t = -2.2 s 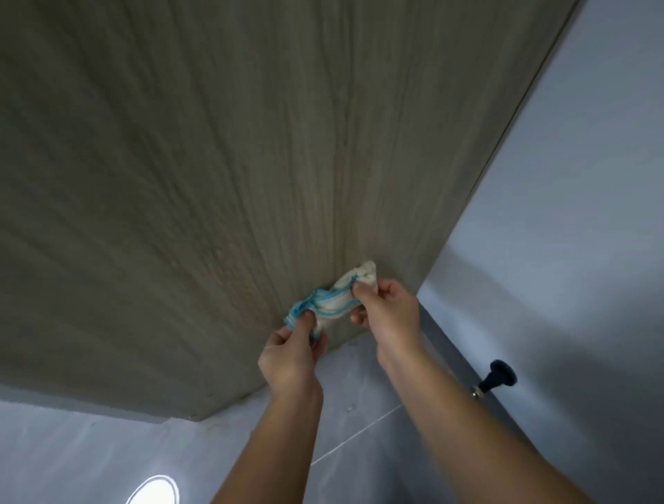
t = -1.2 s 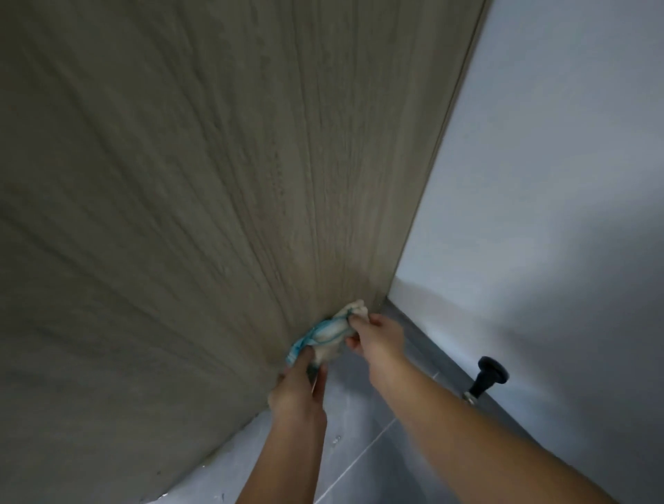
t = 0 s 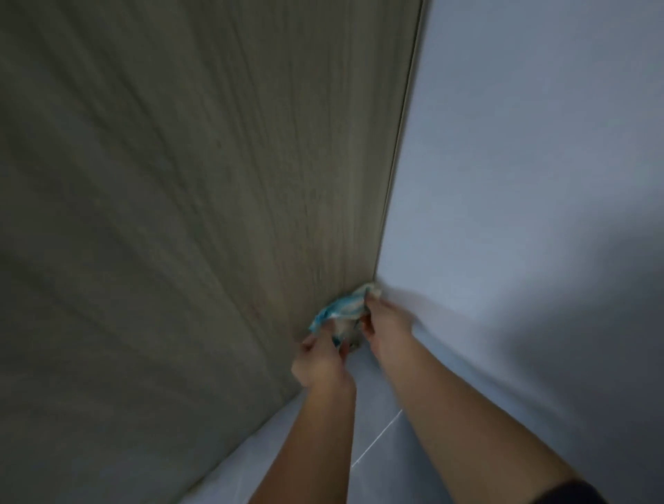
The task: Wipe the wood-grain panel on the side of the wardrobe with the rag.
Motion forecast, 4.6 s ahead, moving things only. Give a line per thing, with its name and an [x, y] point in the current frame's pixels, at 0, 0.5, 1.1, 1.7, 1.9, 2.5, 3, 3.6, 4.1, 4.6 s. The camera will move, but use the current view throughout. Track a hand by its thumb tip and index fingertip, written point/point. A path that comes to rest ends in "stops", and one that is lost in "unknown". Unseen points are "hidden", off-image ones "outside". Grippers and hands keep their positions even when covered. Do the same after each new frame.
cream rag with blue trim: [344, 312] [345, 349] [299, 297] [134, 248] outside hidden hidden hidden hidden hidden
left hand: [332, 323]/[331, 329] [334, 364]/[334, 360] [276, 320]/[285, 320] outside unknown
right hand: [365, 290]/[359, 301] [362, 337]/[361, 341] [329, 268]/[331, 279] [120, 220]/[178, 173] outside unknown

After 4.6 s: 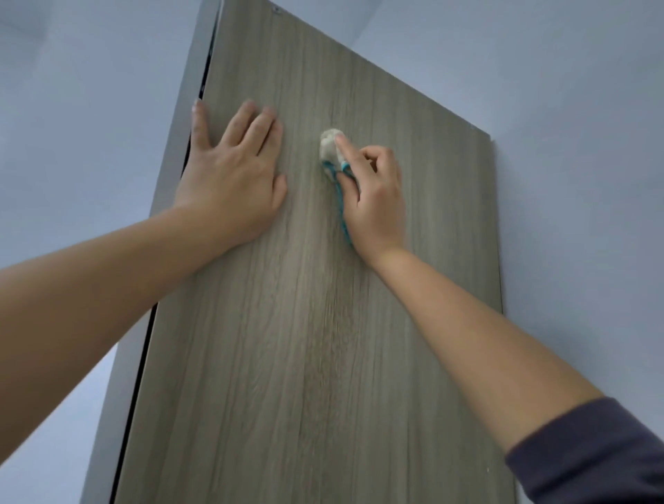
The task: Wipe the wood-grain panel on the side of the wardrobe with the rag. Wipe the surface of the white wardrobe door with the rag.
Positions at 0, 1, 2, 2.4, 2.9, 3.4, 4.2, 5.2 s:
cream rag with blue trim: [334, 158] [461, 165] outside [201, 36] [183, 124] [170, 189] [124, 346] [148, 294]
left hand: [282, 170]/[272, 114] [281, 161]/[266, 111] [147, 165]/[164, 127] [155, 205]/[157, 181] [154, 238]/[167, 209] [163, 241]/[171, 217] [156, 271]/[169, 244] [149, 275]/[168, 239]
right hand: [345, 173]/[342, 140] [465, 171]/[469, 159] outside [183, 47]/[191, 44] [177, 124]/[179, 106] [170, 196]/[169, 180] [117, 334]/[137, 339] [141, 278]/[150, 282]

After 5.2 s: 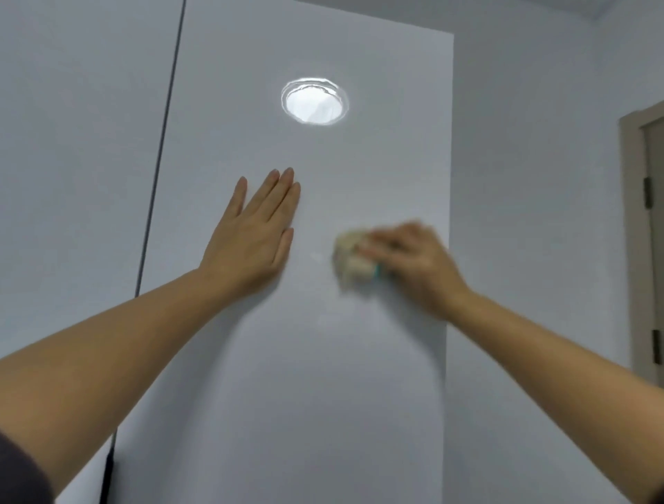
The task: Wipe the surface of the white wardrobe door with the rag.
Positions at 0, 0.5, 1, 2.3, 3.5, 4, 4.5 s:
cream rag with blue trim: [357, 260] [265, 287] [138, 407] [338, 271] [143, 270] outside hidden
left hand: [288, 226]/[292, 184] [175, 279]/[175, 229] [119, 336]/[130, 285] [213, 292]/[212, 243] [104, 337]/[128, 279] outside unknown
right hand: [377, 247]/[357, 248] [290, 291]/[267, 281] [163, 396]/[143, 396] [360, 260]/[341, 251] [167, 285]/[150, 258] outside unknown

